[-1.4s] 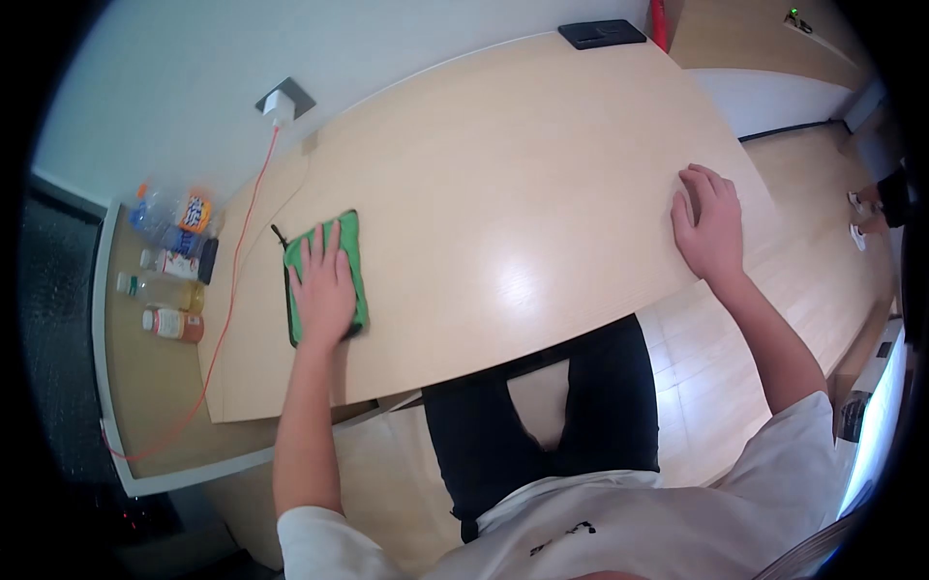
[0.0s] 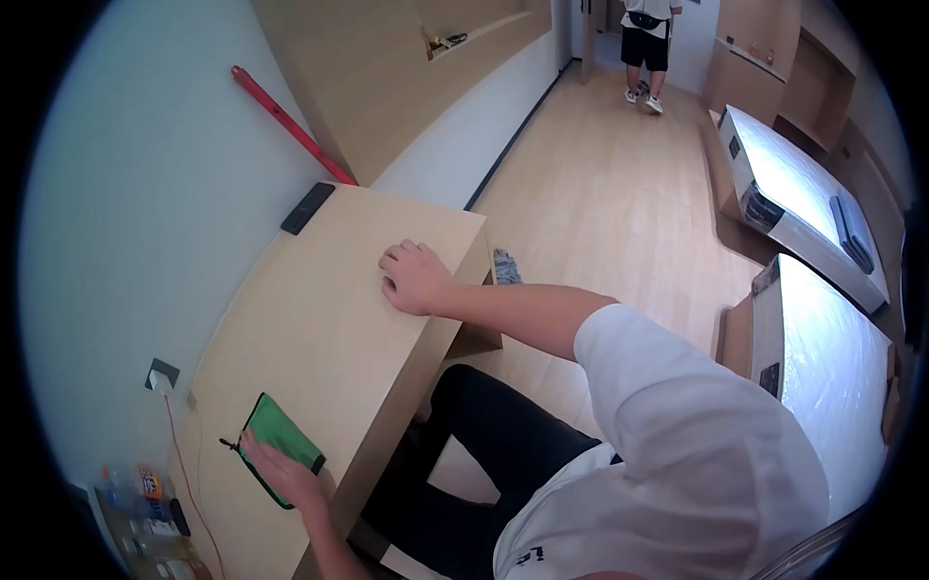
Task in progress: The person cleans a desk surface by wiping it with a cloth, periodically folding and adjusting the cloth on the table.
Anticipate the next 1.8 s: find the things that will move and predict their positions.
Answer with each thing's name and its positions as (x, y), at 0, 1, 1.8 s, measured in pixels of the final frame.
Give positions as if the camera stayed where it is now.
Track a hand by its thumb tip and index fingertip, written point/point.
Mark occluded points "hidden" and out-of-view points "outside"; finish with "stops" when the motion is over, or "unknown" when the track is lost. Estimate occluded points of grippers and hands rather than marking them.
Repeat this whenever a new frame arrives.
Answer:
green cloth with black trim: (282, 448) (288, 476) (367, 465)
left hand: (264, 446)/(247, 430) (322, 534)/(309, 524) (344, 502)/(330, 489)
right hand: (390, 283)/(390, 269) (353, 481)/(329, 475) (411, 420)/(394, 407)

